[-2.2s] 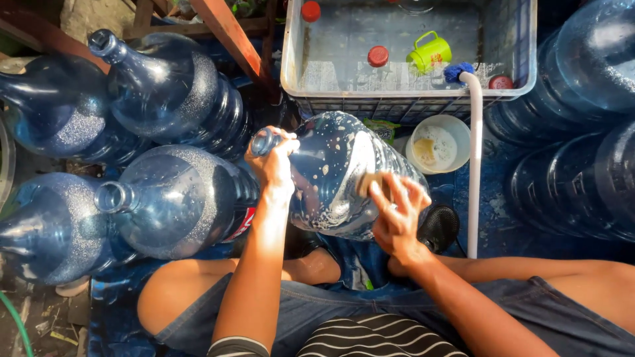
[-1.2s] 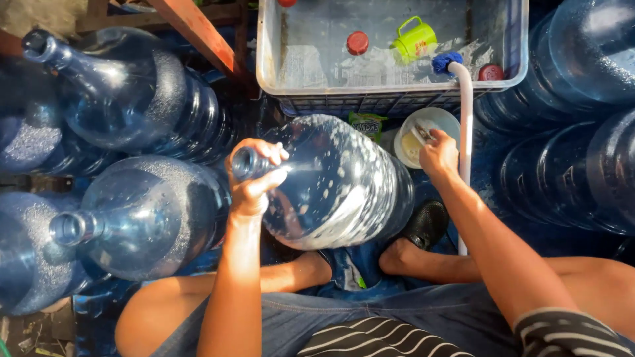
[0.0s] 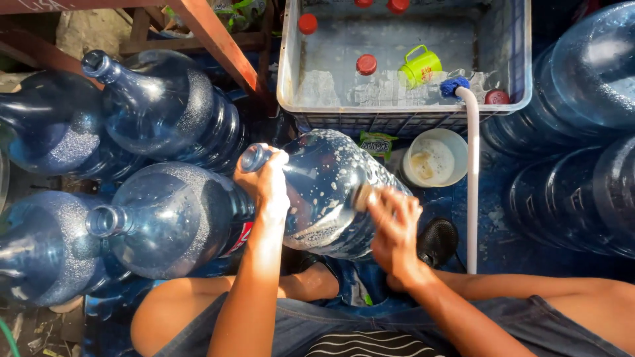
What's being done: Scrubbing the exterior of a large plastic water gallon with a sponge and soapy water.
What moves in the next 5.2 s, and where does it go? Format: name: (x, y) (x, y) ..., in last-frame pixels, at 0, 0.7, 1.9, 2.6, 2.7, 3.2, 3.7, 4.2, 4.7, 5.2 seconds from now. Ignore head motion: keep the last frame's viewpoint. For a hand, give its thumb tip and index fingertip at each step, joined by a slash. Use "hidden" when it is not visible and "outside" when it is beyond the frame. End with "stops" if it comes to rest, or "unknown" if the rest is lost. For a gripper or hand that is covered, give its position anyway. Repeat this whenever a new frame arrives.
brown scrubbing sponge: (364, 197) (330, 219) (354, 189) (356, 202) (367, 173) (362, 185) (342, 229) (358, 205) (375, 169) (332, 206)
left hand: (285, 154)/(265, 146) (305, 153)/(291, 142) (304, 154)/(289, 142) (296, 148)/(282, 138) (298, 150)/(285, 140) (297, 151)/(285, 141) (305, 174)/(287, 160) (303, 178)/(285, 162) (307, 176)/(289, 160) (301, 170)/(284, 153)
right hand: (384, 215)/(364, 196) (363, 237)/(322, 220) (378, 215)/(346, 189) (377, 220)/(354, 203) (379, 191)/(366, 168) (376, 203)/(359, 184) (371, 243)/(338, 231) (385, 223)/(354, 203) (388, 191)/(377, 167) (354, 235)/(331, 211)

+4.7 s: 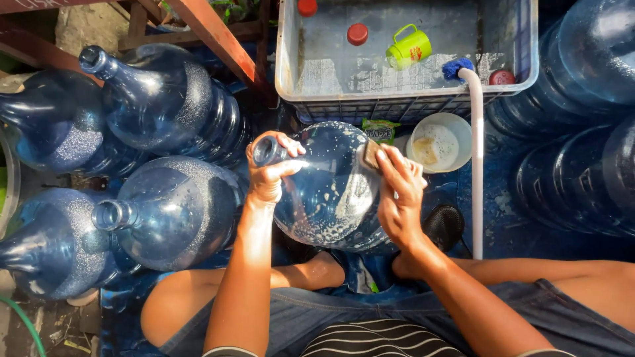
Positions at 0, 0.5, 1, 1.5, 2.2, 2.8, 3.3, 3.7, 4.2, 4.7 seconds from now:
soapy blue water gallon: (334, 185) (335, 183) (334, 183) (334, 175) (338, 165) (335, 164) (337, 161) (339, 165) (338, 159) (340, 156)
brown scrubbing sponge: (373, 155) (330, 193) (442, 134) (431, 142) (366, 180) (370, 148) (346, 202) (369, 125) (355, 175) (349, 210)
left hand: (305, 165)/(288, 149) (300, 159)/(282, 142) (280, 173)/(262, 155) (272, 137)/(248, 134) (276, 132)/(253, 130) (275, 130)/(254, 129) (268, 127)/(248, 125) (277, 124)/(255, 121) (278, 113)/(255, 111) (275, 116)/(254, 114)
right hand: (387, 177)/(374, 153) (353, 221)/(330, 198) (450, 149)/(450, 127) (435, 143)/(438, 142) (351, 196)/(367, 169) (363, 166)/(371, 143) (323, 216)/(349, 194) (370, 140)/(372, 125) (373, 192)/(357, 171) (363, 224)/(343, 219)

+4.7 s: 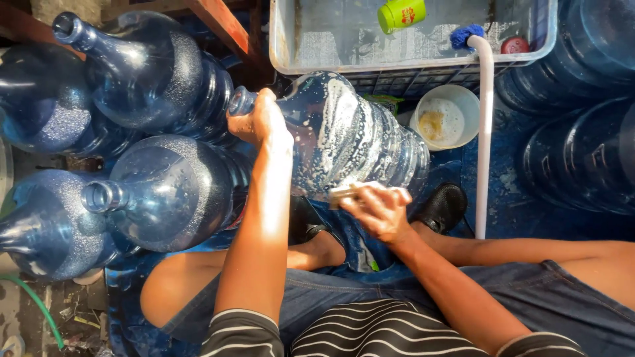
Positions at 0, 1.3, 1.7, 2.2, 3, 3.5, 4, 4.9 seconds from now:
soapy blue water gallon: (337, 138) (335, 159) (340, 150) (346, 154) (350, 168) (341, 169) (328, 177) (297, 197)
brown scrubbing sponge: (346, 194) (381, 132) (344, 165) (337, 197) (340, 198) (393, 163) (427, 118) (420, 113)
left hand: (268, 96)/(247, 95) (300, 132)/(277, 116) (296, 118)/(275, 104) (312, 122)/(295, 105) (334, 145)/(323, 121) (312, 143)/(298, 121) (291, 165)/(275, 143) (266, 167)/(247, 161)
right hand: (361, 208)/(340, 203) (396, 162)/(384, 130) (366, 181)/(342, 169) (374, 202)/(332, 196) (374, 213)/(334, 196) (401, 180)/(391, 160) (435, 137)/(426, 112) (424, 114)/(431, 125)

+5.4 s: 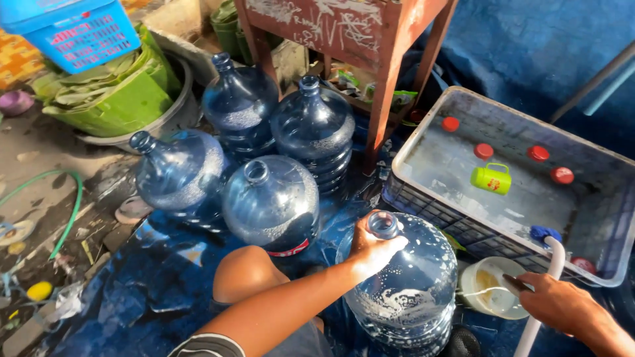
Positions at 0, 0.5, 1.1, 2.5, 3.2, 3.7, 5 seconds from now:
soapy blue water gallon: (400, 280) (402, 282) (403, 278) (395, 278) (404, 277) (414, 274) (407, 262)
brown scrubbing sponge: (517, 285) (488, 305) (483, 304) (490, 306) (490, 308) (491, 287) (442, 238)
left hand: (402, 240)/(394, 226) (410, 261)/(409, 243) (411, 255)/(409, 238) (399, 247)/(394, 232) (401, 248)/(401, 233) (410, 257)/(410, 246) (410, 245)/(398, 230)
right hand: (534, 299)/(521, 289) (505, 324)/(495, 302) (500, 324)/(491, 300) (508, 325)/(498, 302) (505, 324)/(498, 302) (502, 305)/(496, 282) (431, 258)/(441, 234)

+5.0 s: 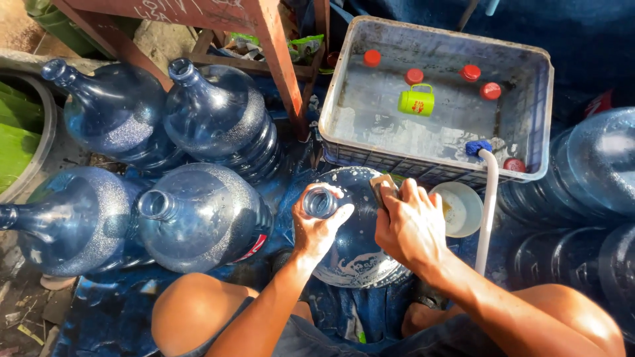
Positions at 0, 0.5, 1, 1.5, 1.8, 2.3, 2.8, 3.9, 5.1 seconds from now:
soapy blue water gallon: (355, 227) (347, 230) (348, 220) (363, 231) (356, 233) (348, 236) (342, 237) (353, 223) (353, 223)
brown scrubbing sponge: (383, 189) (377, 195) (364, 204) (371, 194) (370, 188) (369, 191) (355, 189) (381, 203) (445, 215)
left hand: (353, 208)/(337, 198) (348, 213)/(334, 200) (351, 202)/(334, 191) (358, 216)/(344, 199) (361, 219)/(345, 199) (352, 217)/(332, 188) (355, 222)/(338, 203) (344, 195)/(330, 189) (324, 194)/(309, 175)
right hand: (378, 213)/(381, 185) (378, 221)/(375, 194) (356, 241)/(364, 203) (387, 229)/(375, 193) (384, 219)/(375, 187) (381, 215)/(371, 188) (379, 214)/(355, 188) (381, 232)/(378, 206) (450, 231)/(458, 216)

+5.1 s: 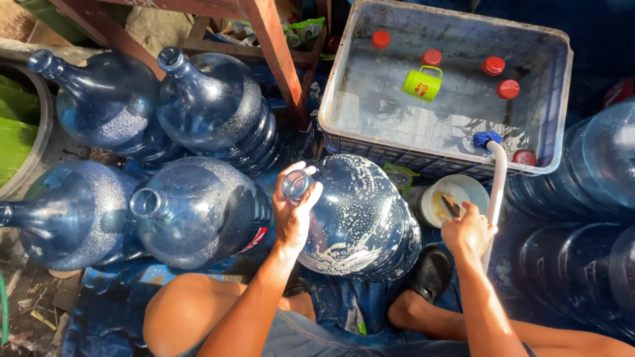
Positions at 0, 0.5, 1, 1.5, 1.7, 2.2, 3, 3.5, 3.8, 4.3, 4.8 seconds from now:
soapy blue water gallon: (352, 216) (339, 211) (340, 212) (331, 210) (334, 211) (338, 210) (336, 207) (335, 209) (334, 209) (331, 209) (334, 203)
brown scrubbing sponge: (450, 205) (437, 201) (443, 204) (384, 205) (379, 218) (378, 232) (383, 210) (382, 190) (380, 201) (386, 206) (378, 221)
left hand: (322, 186)/(306, 167) (292, 183)/(282, 168) (301, 176)/(283, 173) (299, 175)/(275, 170) (296, 176)/(274, 171) (296, 174)/(282, 173) (298, 171)/(282, 168) (300, 170)/(284, 168) (301, 171)/(283, 168) (292, 170)/(273, 166) (291, 163)/(276, 164)
right hand: (455, 223)/(464, 207) (436, 202)/(439, 212) (445, 218)/(448, 201) (383, 218)/(390, 190) (369, 235)/(383, 202) (362, 251)/(377, 224) (378, 227)/(386, 198) (383, 204)/(386, 180) (376, 219)/(383, 188) (385, 220)/(390, 198) (363, 232)/(378, 211)

